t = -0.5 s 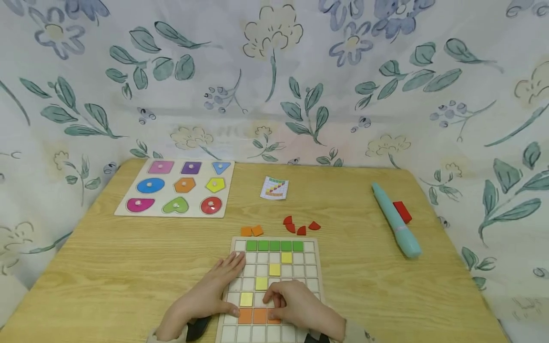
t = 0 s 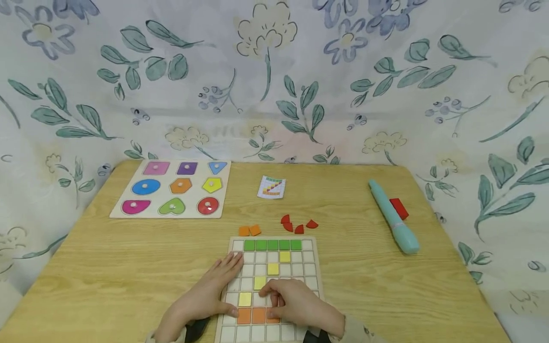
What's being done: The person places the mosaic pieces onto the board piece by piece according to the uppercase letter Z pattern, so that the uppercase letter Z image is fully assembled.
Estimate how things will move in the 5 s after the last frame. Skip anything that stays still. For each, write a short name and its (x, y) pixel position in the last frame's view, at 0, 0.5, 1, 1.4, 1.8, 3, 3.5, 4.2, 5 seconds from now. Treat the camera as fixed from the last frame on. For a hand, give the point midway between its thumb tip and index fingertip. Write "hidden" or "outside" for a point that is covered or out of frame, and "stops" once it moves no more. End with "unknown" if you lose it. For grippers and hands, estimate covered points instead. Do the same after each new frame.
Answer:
orange square tile: (255, 230) (255, 230) (260, 227) (261, 230) (261, 230) (288, 313) stops
right hand: (256, 306) (249, 239) (248, 227) (251, 224) (252, 227) (275, 301) (275, 307) (260, 275) (234, 228)

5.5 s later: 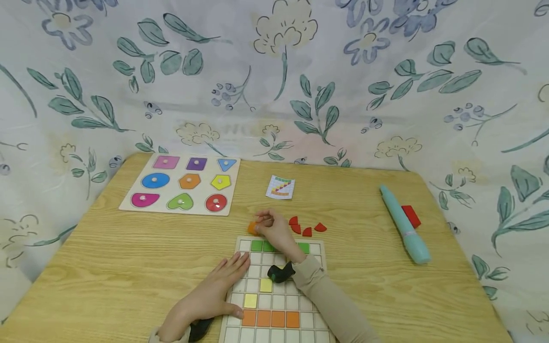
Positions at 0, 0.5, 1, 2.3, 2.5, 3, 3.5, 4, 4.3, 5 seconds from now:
orange square tile: (253, 229) (288, 252) (312, 318) (307, 318) stops
red quarter-circle tile: (320, 227) (320, 227) (320, 227) (327, 226) (326, 228) (312, 233) (314, 232) (306, 247) (305, 259) (303, 259)
right hand: (250, 222) (285, 246) (307, 307) (314, 225) (317, 225) (314, 224) (307, 227) (303, 238) (299, 251) (296, 247)

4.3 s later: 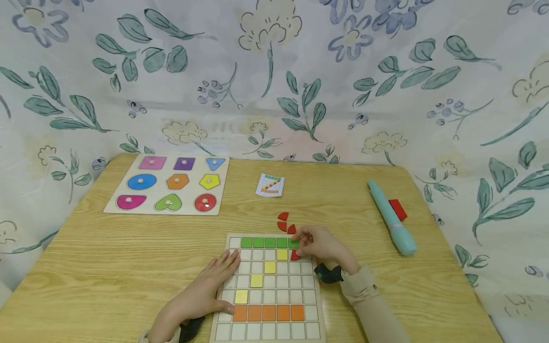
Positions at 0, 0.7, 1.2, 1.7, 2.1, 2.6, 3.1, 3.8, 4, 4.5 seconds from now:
red quarter-circle tile: (292, 230) (292, 230) (292, 230) (292, 230) (292, 230) (292, 230) (293, 230) (306, 224) (309, 224) (304, 228)
right hand: (289, 247) (286, 244) (283, 246) (282, 248) (278, 249) (280, 227) (283, 231) (299, 225) (302, 223) (297, 225)

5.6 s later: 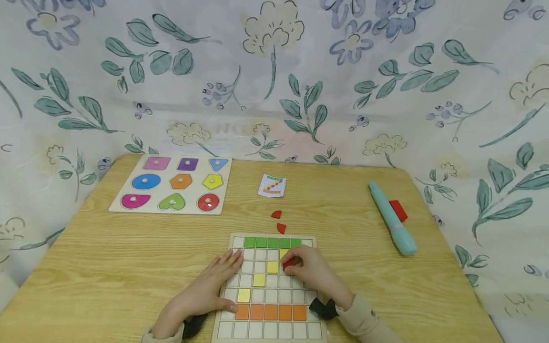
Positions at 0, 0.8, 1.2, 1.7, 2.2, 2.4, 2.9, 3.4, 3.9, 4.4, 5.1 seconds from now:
red quarter-circle tile: (281, 228) (281, 228) (281, 228) (278, 227) (278, 229) (278, 230) (285, 232) (285, 259) (272, 281) stops
right hand: (277, 268) (270, 265) (275, 225) (266, 231) (269, 231) (271, 230) (279, 233) (281, 260) (267, 276) (260, 279) (268, 213)

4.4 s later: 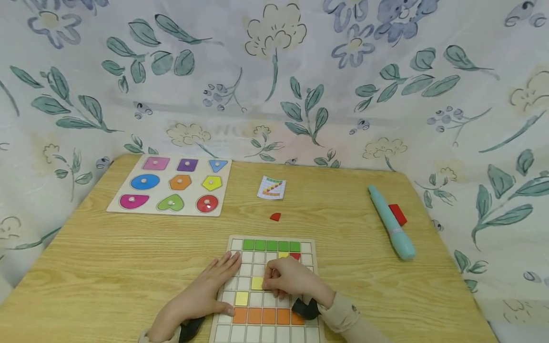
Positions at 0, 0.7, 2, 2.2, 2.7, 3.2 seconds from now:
red quarter-circle tile: (275, 216) (274, 221) (275, 229) (267, 255) (252, 301) (253, 295)
right hand: (259, 282) (268, 216) (265, 231) (258, 256) (244, 299) (237, 299)

